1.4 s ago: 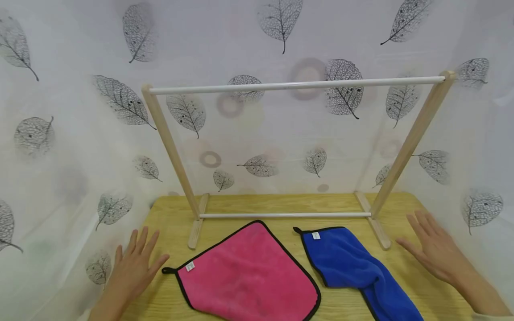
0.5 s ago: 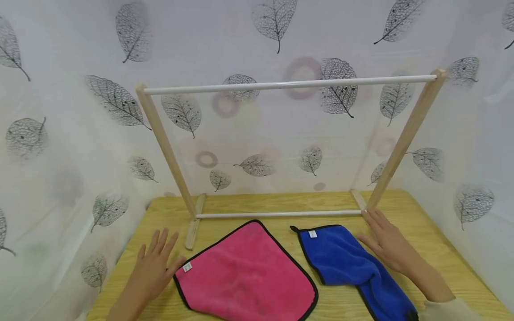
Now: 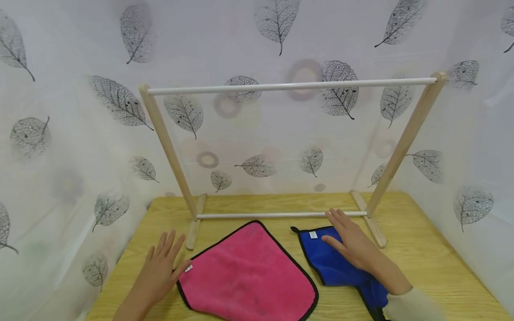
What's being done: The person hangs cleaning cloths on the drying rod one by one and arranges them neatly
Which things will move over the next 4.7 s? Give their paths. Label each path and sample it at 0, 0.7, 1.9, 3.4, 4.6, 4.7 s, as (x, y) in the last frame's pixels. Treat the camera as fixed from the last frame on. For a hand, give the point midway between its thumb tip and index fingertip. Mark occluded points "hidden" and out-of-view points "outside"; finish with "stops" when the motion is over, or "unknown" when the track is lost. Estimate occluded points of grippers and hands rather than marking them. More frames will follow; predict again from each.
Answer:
pink cloth with black trim: (248, 275) (248, 275) (247, 274) (246, 271) (241, 251) (241, 249)
left hand: (187, 249) (187, 257) (184, 269) (184, 265) (175, 234) (174, 230)
right hand: (325, 226) (286, 232) (262, 233) (259, 223) (268, 200) (270, 197)

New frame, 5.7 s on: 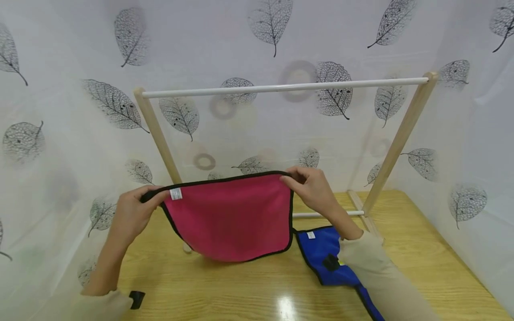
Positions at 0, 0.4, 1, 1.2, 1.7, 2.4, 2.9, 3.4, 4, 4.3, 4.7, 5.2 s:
pink cloth with black trim: (233, 217) (231, 203) (229, 192) (228, 189) (227, 179) (227, 161) (226, 149) (226, 139) (223, 124) (221, 122) (220, 116) (221, 116)
left hand: (166, 192) (164, 180) (161, 166) (159, 161) (156, 143) (150, 121) (151, 106) (151, 94) (146, 75) (144, 73) (142, 64) (145, 67)
right hand: (281, 180) (283, 167) (282, 158) (281, 154) (283, 140) (284, 119) (287, 106) (287, 92) (284, 74) (281, 73) (281, 68) (278, 67)

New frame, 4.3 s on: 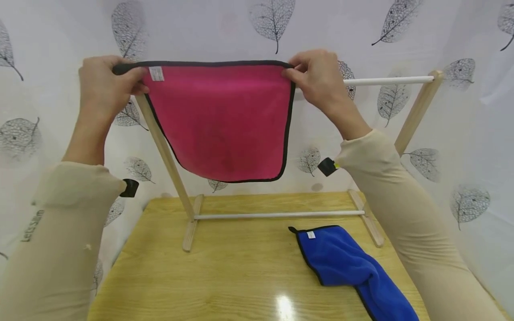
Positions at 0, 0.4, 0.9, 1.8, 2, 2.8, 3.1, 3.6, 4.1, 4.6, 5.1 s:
pink cloth with black trim: (221, 120) (221, 114) (221, 114) (220, 112) (219, 112) (220, 110) stops
left hand: (142, 69) (140, 60) (143, 63) (158, 83) (159, 82) (160, 82) (162, 87) (159, 87) (157, 83) (158, 83) (161, 88)
right hand: (283, 70) (283, 65) (281, 64) (279, 72) (278, 82) stops

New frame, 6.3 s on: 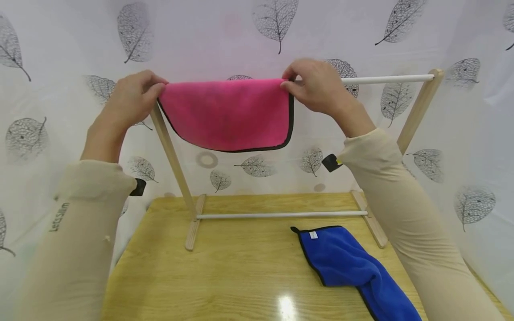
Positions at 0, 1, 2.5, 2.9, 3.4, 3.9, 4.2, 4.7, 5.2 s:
left hand: (164, 84) (162, 84) (157, 86) (157, 84) (157, 87) (145, 78) (137, 85) (162, 122) (184, 162)
right hand: (283, 84) (282, 85) (286, 79) (284, 82) (284, 82) (294, 71) (313, 78) (326, 111) (328, 150)

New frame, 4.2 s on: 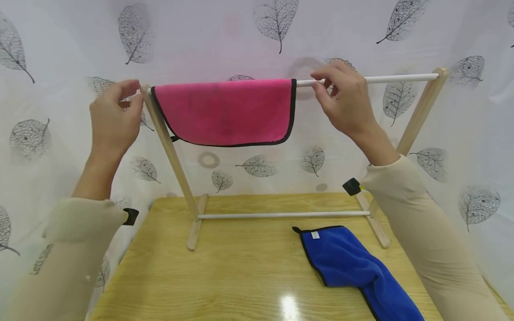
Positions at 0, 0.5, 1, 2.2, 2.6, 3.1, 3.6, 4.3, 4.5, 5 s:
blue cloth with black trim: (360, 269) (360, 269) (360, 269) (360, 269) (360, 269) (360, 269) (360, 269) (357, 274) (354, 275) (346, 281)
left hand: (138, 86) (162, 122) (185, 163) (212, 214) (236, 232) (261, 237) (276, 238) (290, 234) (293, 233) (292, 241)
right hand: (313, 78) (327, 110) (329, 150) (337, 219) (341, 232) (349, 238) (350, 239) (342, 248) (338, 249) (330, 253)

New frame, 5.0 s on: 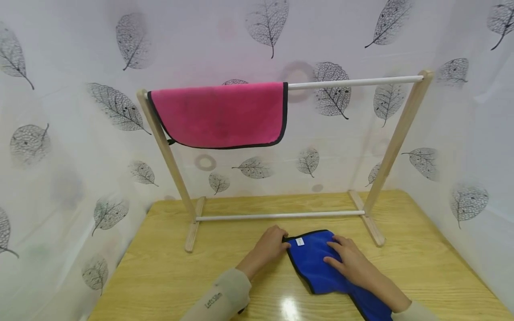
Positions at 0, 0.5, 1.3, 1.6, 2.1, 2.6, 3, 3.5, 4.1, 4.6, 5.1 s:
blue cloth with black trim: (339, 277) (342, 275) (332, 271) (327, 271) (314, 277) (307, 281) (309, 279) (308, 279) (307, 278) (307, 275) (308, 270)
left hand: (288, 241) (288, 243) (280, 230) (273, 229) (263, 231) (259, 228) (257, 230) (256, 231) (255, 231) (254, 229) (254, 225)
right hand: (326, 252) (330, 245) (331, 250) (329, 247) (310, 260) (304, 269) (314, 260) (315, 253) (318, 252) (327, 243) (340, 236)

